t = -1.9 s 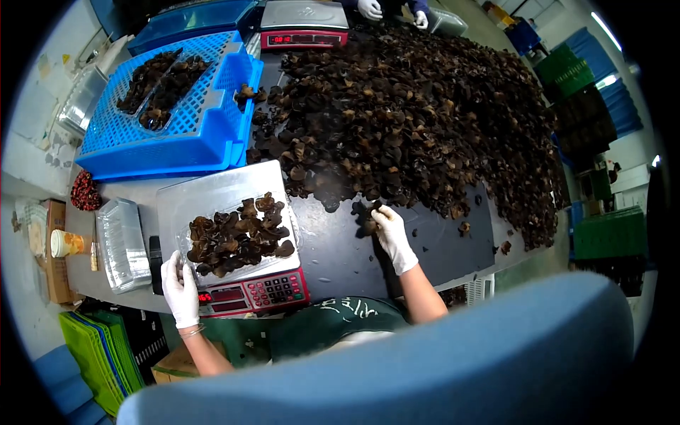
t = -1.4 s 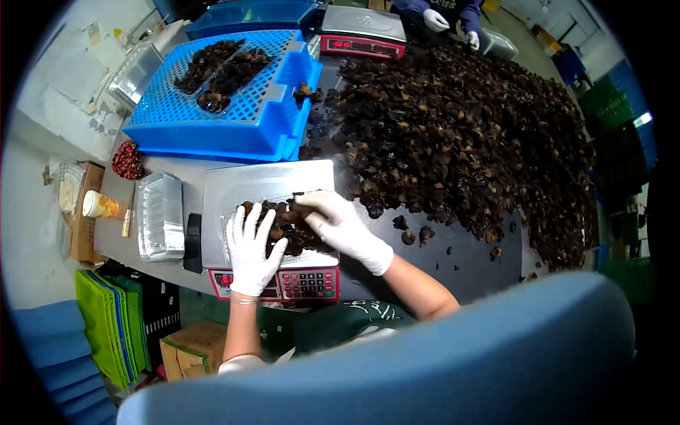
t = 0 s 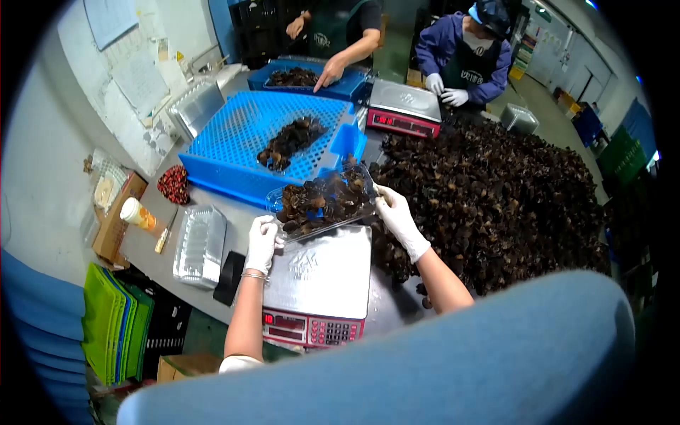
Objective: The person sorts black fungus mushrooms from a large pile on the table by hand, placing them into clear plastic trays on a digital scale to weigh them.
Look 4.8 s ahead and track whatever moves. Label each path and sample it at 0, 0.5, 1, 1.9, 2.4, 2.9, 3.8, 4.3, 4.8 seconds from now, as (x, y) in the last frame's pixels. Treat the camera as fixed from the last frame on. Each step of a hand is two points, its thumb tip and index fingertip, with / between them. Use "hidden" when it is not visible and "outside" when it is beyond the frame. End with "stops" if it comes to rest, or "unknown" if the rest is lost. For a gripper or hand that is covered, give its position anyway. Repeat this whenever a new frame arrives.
clear plastic tray of black fungus: (323, 203) (309, 149) (286, 123) stops
clear plastic tray of black fungus: (291, 143) (291, 143) (291, 143) (291, 143) (251, 113) (217, 157) (297, 264) (313, 276) (321, 275)
left hand: (274, 224)/(272, 218) (274, 173)/(268, 172) (213, 206)/(210, 203) (258, 137)/(258, 133) (249, 134)/(238, 133) (213, 181)/(205, 191) (264, 291)/(250, 290) (296, 298)/(290, 284) (303, 289)/(301, 279)
right hand: (376, 199)/(371, 187) (360, 189)/(356, 180) (407, 252)/(401, 247) (410, 271)/(405, 267) (413, 272)/(409, 269) (414, 273)/(409, 269) (392, 264)/(387, 257) (307, 301)/(302, 286) (326, 291)/(323, 275)

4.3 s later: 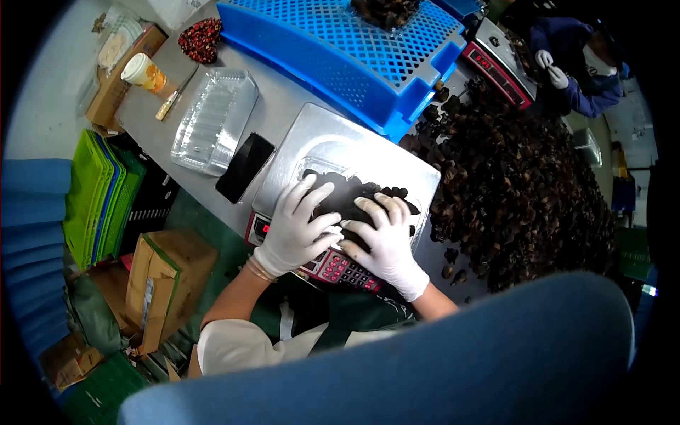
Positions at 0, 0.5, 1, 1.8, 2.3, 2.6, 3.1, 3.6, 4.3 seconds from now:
clump of black fungus: hidden (365, 225) (362, 241) hidden hidden hidden hidden hidden hidden
left hand: (335, 236)/(334, 217) (345, 224)/(349, 213) (349, 242)/(343, 240) (384, 316)/(387, 310) (397, 302)/(402, 299) (398, 313)/(403, 308) (401, 312)/(413, 283) (346, 228)/(354, 215) (300, 227)/(266, 175)
right hand: (347, 243)/(348, 223) (371, 235)/(379, 217) (364, 264)/(375, 234) (462, 355)/(467, 348) (445, 265)/(456, 252) (450, 261)/(458, 253) (430, 280)/(433, 268) (404, 233)/(405, 215) (418, 237)/(428, 214)

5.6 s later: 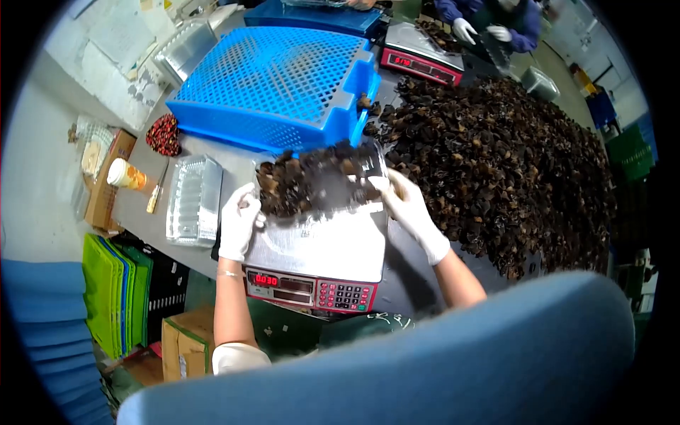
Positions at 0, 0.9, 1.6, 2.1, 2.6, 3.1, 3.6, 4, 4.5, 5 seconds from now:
clear plastic tray of black fungus: (319, 183) (251, 60) stops
clear ribbed plastic tray: (193, 200) (192, 198) (215, 198) (306, 219) stops
handful of black fungus: hidden hidden hidden hidden hidden hidden hidden hidden (429, 276) (411, 291)
left hand: (258, 202)/(253, 185) (205, 191)/(194, 184) (217, 211)/(214, 209) (384, 304)/(393, 285) (464, 326)/(480, 305) (467, 357)/(474, 352) (436, 282)/(435, 279) (432, 260)/(439, 248) (423, 278)/(435, 268) (401, 297)/(413, 280)
right hand: (380, 188)/(376, 168) (425, 224)/(420, 213) (455, 266)/(461, 254) (482, 278)/(488, 273) (495, 348)/(496, 346) (495, 360)/(505, 354) (488, 259)/(492, 250) (451, 269)/(458, 260) (439, 300)/(448, 282) (452, 301)/(454, 294)

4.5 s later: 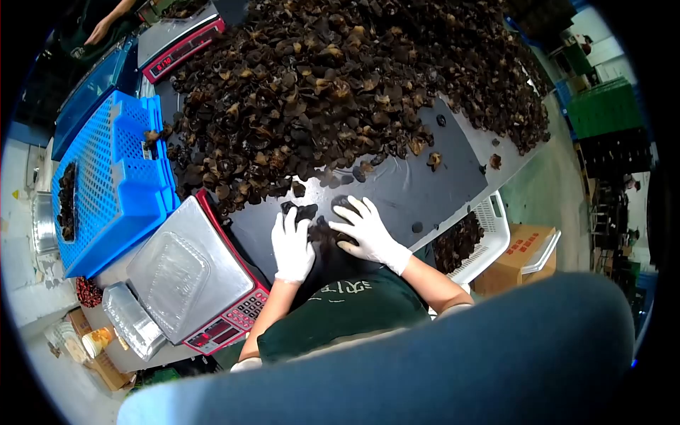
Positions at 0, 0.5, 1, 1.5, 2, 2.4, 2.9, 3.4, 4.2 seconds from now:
clear ribbed plastic tray: (175, 278) (175, 278) (175, 278) (175, 278) (175, 278) (175, 278) (175, 278) (175, 278) (215, 255)
handful of black fungus: (317, 227) (313, 254) (313, 254) (307, 258) (314, 250) (312, 249) (315, 251) (220, 287) (190, 276)
left hand: (305, 239)/(307, 223) (301, 271)/(296, 249) (304, 280)/(304, 256) (301, 272)/(293, 251) (299, 253)/(290, 229) (321, 269)/(303, 237) (332, 263)/(330, 243) (226, 279)/(220, 271) (189, 277)/(176, 267)
right hand: (342, 245)/(333, 223) (350, 240)/(345, 234) (312, 193)/(305, 186) (369, 210)/(363, 204) (365, 243)/(366, 230) (413, 246)/(416, 246) (342, 239)/(352, 187) (342, 194)/(341, 186) (215, 283)/(202, 272)

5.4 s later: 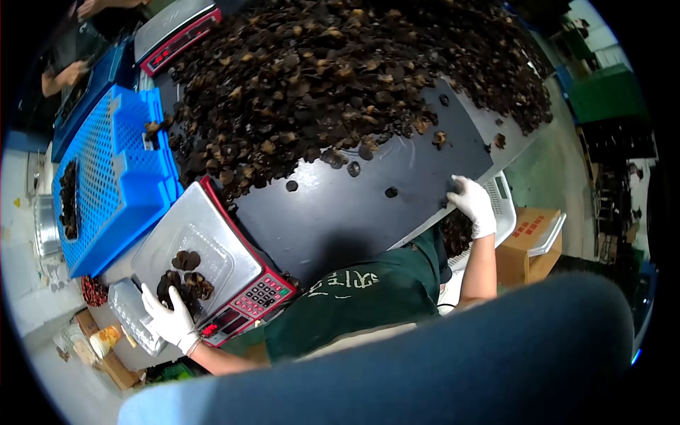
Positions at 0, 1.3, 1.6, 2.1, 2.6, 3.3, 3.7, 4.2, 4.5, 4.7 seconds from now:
left hand: (169, 288)/(142, 282) (328, 254)/(318, 225) (327, 255)/(318, 226) (324, 253)/(314, 227) (320, 256)/(313, 236) (309, 251)/(302, 231) (381, 250)/(382, 216) (317, 197)/(311, 176) (316, 255)/(313, 244) (325, 259)/(324, 247)
right hand: (450, 193)/(453, 179) (359, 150)/(361, 134) (352, 155)/(353, 142) (434, 177)/(434, 175) (364, 193)/(365, 189) (343, 219)/(335, 214) (345, 227)/(339, 223) (318, 186)/(314, 157) (353, 214)/(349, 207) (342, 197)/(338, 191)

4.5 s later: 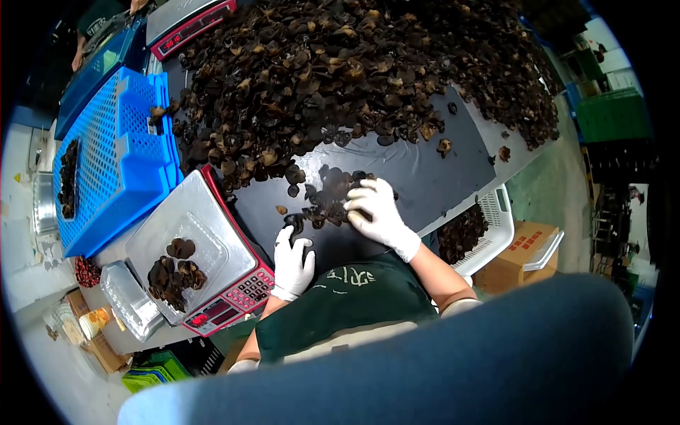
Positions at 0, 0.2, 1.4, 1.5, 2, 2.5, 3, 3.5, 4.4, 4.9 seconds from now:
handful of black fungus: hidden hidden hidden hidden hidden hidden (302, 222) (302, 222) (304, 222) (184, 265)
handful of black fungus: hidden hidden hidden hidden (354, 210) (354, 210) (354, 210) (338, 225) (314, 211) (214, 255)
left hand: (312, 253)/(309, 242) (321, 258)/(320, 246) (302, 247)/(297, 229) (303, 247)/(297, 228) (305, 210)/(304, 195) (339, 210)/(338, 192) (311, 271)/(303, 240) (299, 257)/(301, 247) (302, 240)/(297, 229) (183, 269)/(173, 258)
right hand: (352, 215)/(348, 207) (343, 197)/(339, 191) (290, 199)/(290, 196) (288, 198)/(290, 196) (469, 193)/(464, 193) (389, 200)/(390, 190) (474, 202)/(469, 200) (354, 252)/(362, 197) (329, 184)/(327, 180) (256, 201)/(248, 197)

